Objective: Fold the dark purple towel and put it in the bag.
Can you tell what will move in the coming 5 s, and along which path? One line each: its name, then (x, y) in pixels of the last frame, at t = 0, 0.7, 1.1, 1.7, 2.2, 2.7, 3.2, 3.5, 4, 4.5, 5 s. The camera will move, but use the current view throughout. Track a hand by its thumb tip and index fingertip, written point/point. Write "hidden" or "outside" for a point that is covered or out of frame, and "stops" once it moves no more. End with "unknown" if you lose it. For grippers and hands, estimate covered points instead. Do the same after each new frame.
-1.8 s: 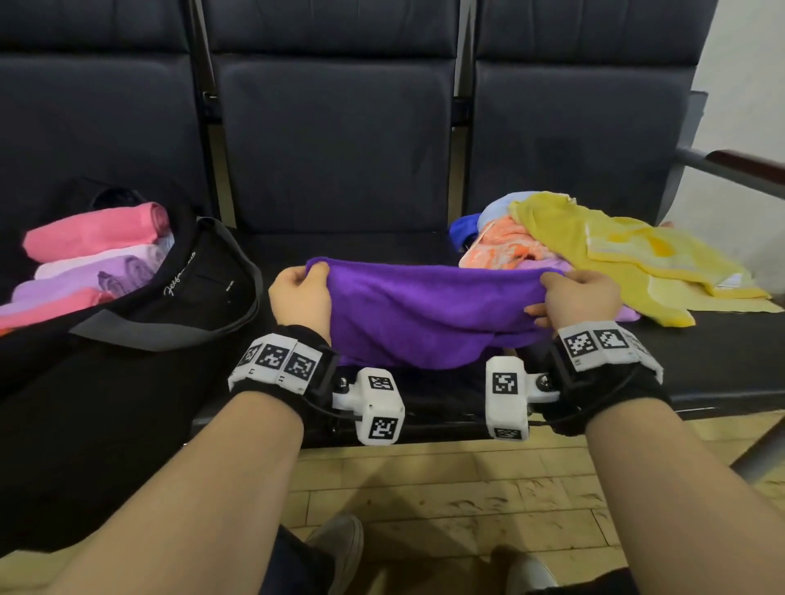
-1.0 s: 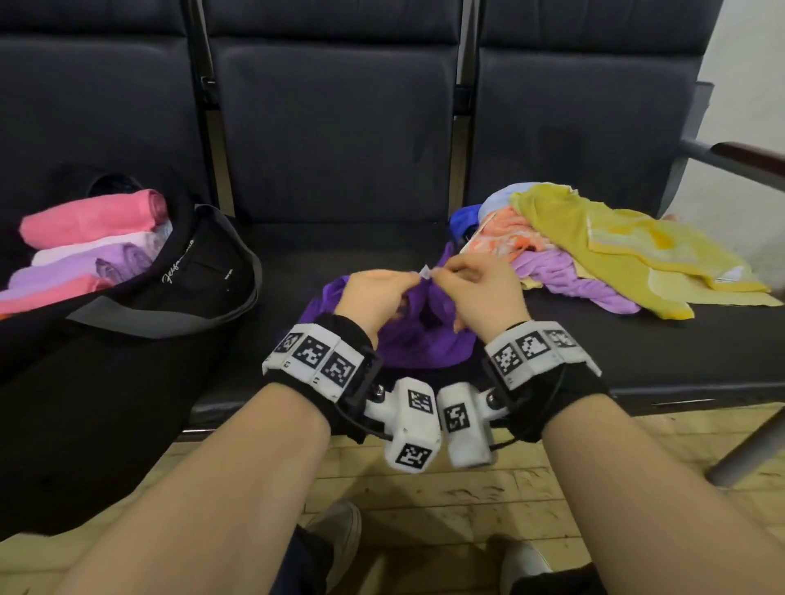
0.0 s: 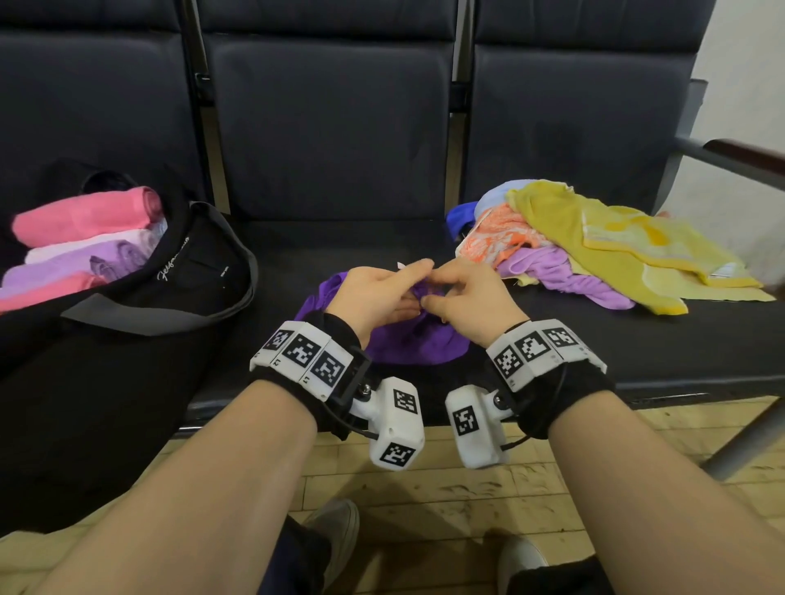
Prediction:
dark purple towel: (420, 339) (426, 338) (408, 338) (437, 350) (435, 350) (435, 341) (445, 339) (444, 326) (426, 312) (404, 284) (391, 194)
left hand: (429, 261)/(429, 283) (432, 306)/(434, 316) (396, 307)/(393, 311) (418, 341)/(410, 352) (415, 331)/(406, 342) (410, 304)/(396, 318) (419, 313)/(409, 328) (409, 289)/(400, 305) (376, 261)/(380, 263) (342, 218)/(345, 218) outside
right hand: (423, 299)/(411, 284) (450, 312)/(409, 278) (423, 343)/(436, 347) (459, 314)/(452, 320) (451, 330)/(458, 312) (455, 317)/(463, 307) (515, 277)/(507, 278) (516, 275)/(496, 283) (481, 289)/(471, 282) (481, 232)/(480, 224) outside

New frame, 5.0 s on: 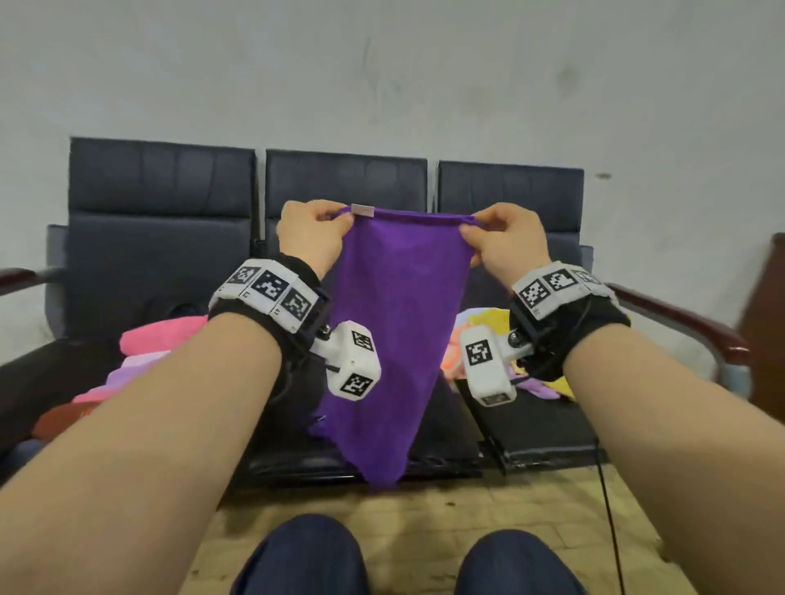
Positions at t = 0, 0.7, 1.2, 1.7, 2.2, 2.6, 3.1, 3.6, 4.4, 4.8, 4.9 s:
dark purple towel: (399, 329) (395, 273) (413, 361) (419, 391) (417, 402) (420, 403) (418, 404) (419, 400) (413, 410) stops
left hand: (353, 213)/(352, 210) (358, 189)/(363, 184) (376, 366)/(377, 359) (387, 399)/(388, 399) (389, 427)/(390, 427) (389, 430)/(386, 432) (393, 431)/(400, 434) (387, 432)/(393, 428) (380, 434)/(375, 432) (380, 430)/(376, 432) (377, 431)/(378, 424)
right hand: (463, 228)/(469, 227) (447, 198)/(454, 193) (441, 354)/(444, 348) (455, 404)/(460, 411) (461, 426)/(463, 428) (456, 433)/(466, 435) (453, 430)/(456, 438) (461, 435)/(453, 429) (464, 418)/(455, 417) (433, 443)/(424, 428) (431, 446)/(423, 428)

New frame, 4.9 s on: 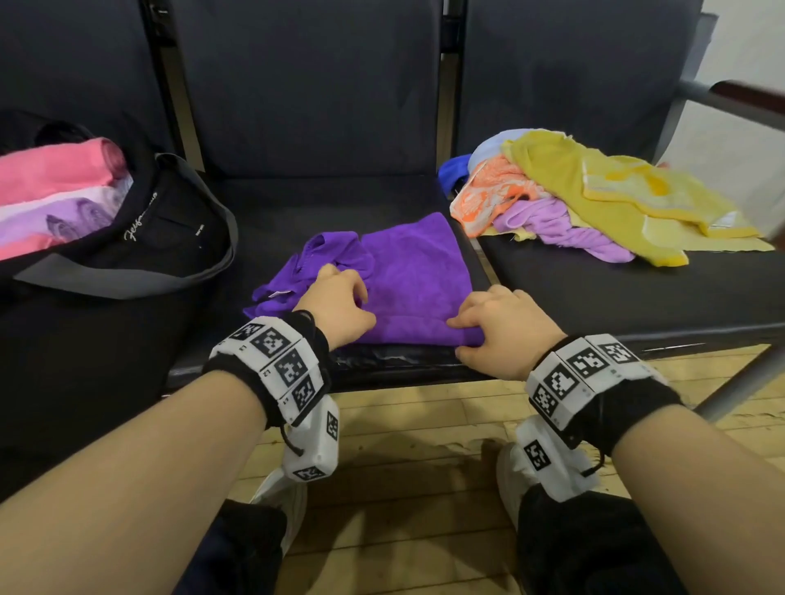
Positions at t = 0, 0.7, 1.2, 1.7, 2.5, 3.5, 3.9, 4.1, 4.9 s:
dark purple towel: (415, 282) (418, 280) (420, 296) (423, 291) (421, 303) (417, 302) (407, 329) (408, 328) (423, 319)
left hand: (365, 317)/(366, 307) (376, 306)/(379, 306) (382, 315)/(380, 321) (398, 339)/(394, 326) (378, 305)/(380, 308) (358, 308)/(366, 299) (349, 301)/(350, 309) (382, 301)/(366, 296) (402, 333)/(389, 308)
right hand: (448, 339)/(435, 311) (464, 302)/(469, 293) (467, 307)/(466, 313) (439, 329)/(460, 325) (474, 298)/(474, 295) (465, 306)/(464, 294) (451, 306)/(461, 301) (451, 307)/(467, 304) (454, 324)/(443, 303)

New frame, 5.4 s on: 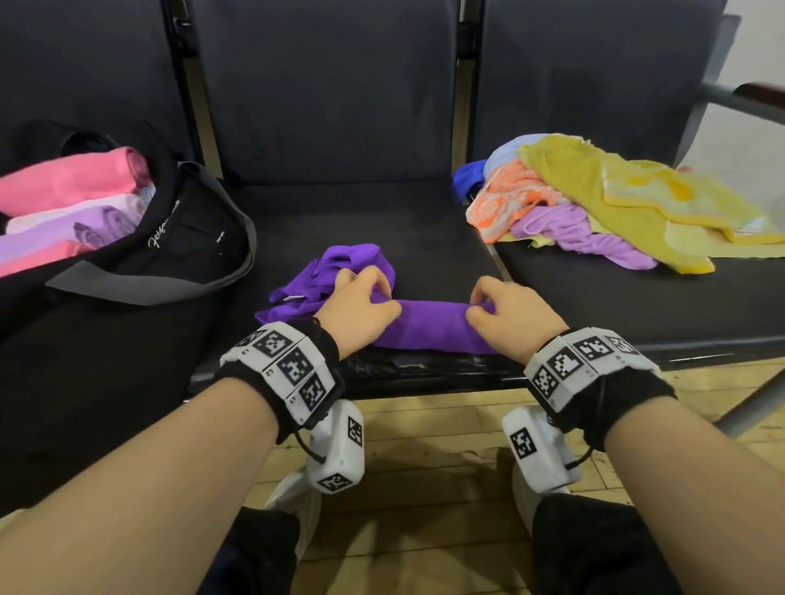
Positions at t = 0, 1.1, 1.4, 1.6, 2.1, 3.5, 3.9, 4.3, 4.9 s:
dark purple towel: (432, 326) (423, 294) (403, 270) (378, 250) (320, 97) outside outside (65, 192) (49, 190)
left hand: (393, 304)/(390, 295) (352, 284)/(368, 258) (341, 275)/(346, 238) (320, 251)/(331, 211) (185, 176)/(177, 50) outside outside (21, 193)/(11, 179) (3, 196)/(11, 203)
right hand: (471, 304)/(473, 303) (503, 306)/(476, 294) (495, 288)/(480, 285) (495, 241)/(478, 272) (447, 33)/(437, 113) outside/(13, 154) (37, 141)/(50, 142) (100, 176)/(112, 175) (78, 154)/(79, 168)

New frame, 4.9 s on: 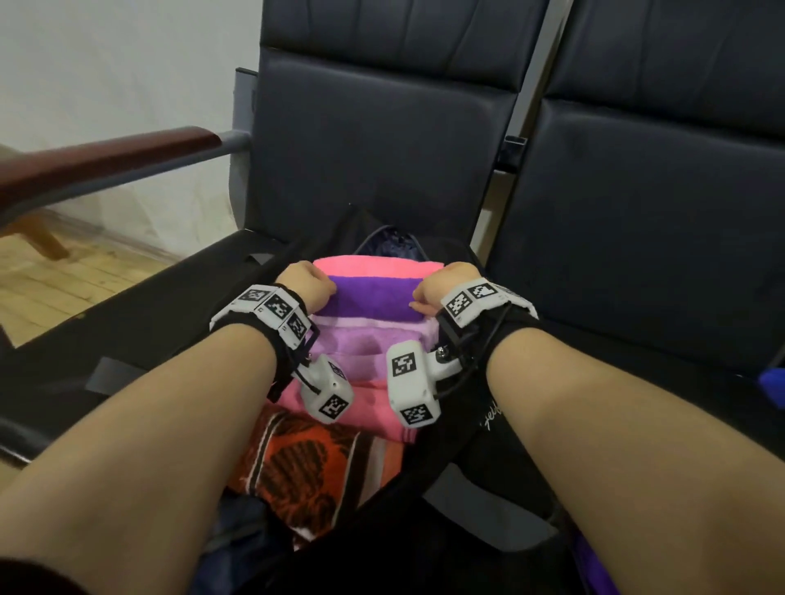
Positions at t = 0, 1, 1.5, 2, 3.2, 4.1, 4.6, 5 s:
dark purple towel: (591, 568) (591, 568) (591, 568) (660, 525) (783, 579) outside outside outside
left hand: (324, 284)/(323, 288) outside outside (687, 553)/(668, 526) outside outside outside outside
right hand: (416, 276)/(415, 293) outside outside (745, 571)/(719, 517) outside outside outside outside

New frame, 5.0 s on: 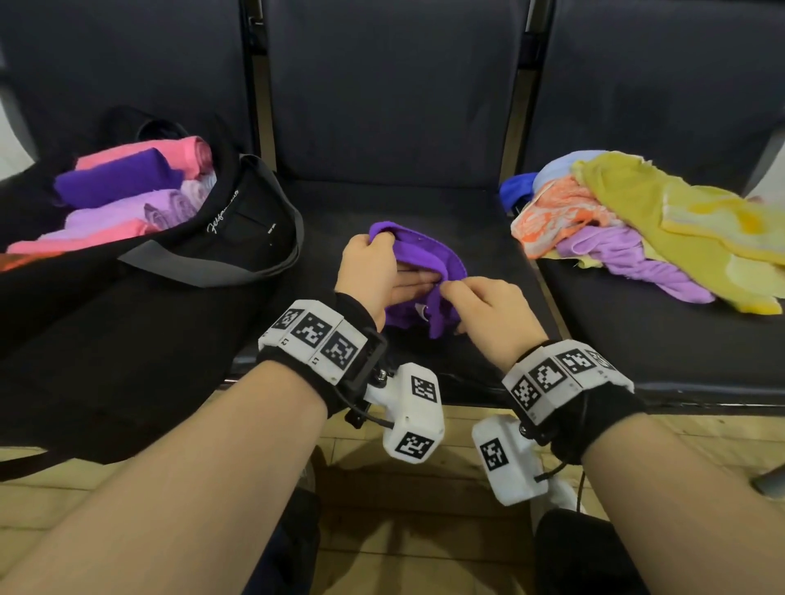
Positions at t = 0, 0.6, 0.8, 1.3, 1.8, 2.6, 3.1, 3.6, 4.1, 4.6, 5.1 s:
dark purple towel: (423, 272) (432, 292) (434, 291) (421, 279) (419, 278) (429, 232) (537, 101) (445, 170) (429, 209) (421, 275) (421, 280)
left hand: (391, 236)/(400, 238) (398, 284)/(397, 243) (413, 269)/(422, 262) (364, 232)/(391, 226) (367, 232)/(381, 223) (329, 125)/(359, 104) outside outside (366, 239)/(386, 225) (365, 325)/(375, 317) (373, 315)/(367, 319)
right hand: (440, 282)/(446, 316) (478, 276)/(475, 289) (477, 284)/(478, 289) (496, 275)/(499, 271) (492, 275)/(498, 255) (544, 154)/(532, 128) outside outside (489, 255)/(490, 231) (492, 334)/(482, 329) (477, 324)/(485, 325)

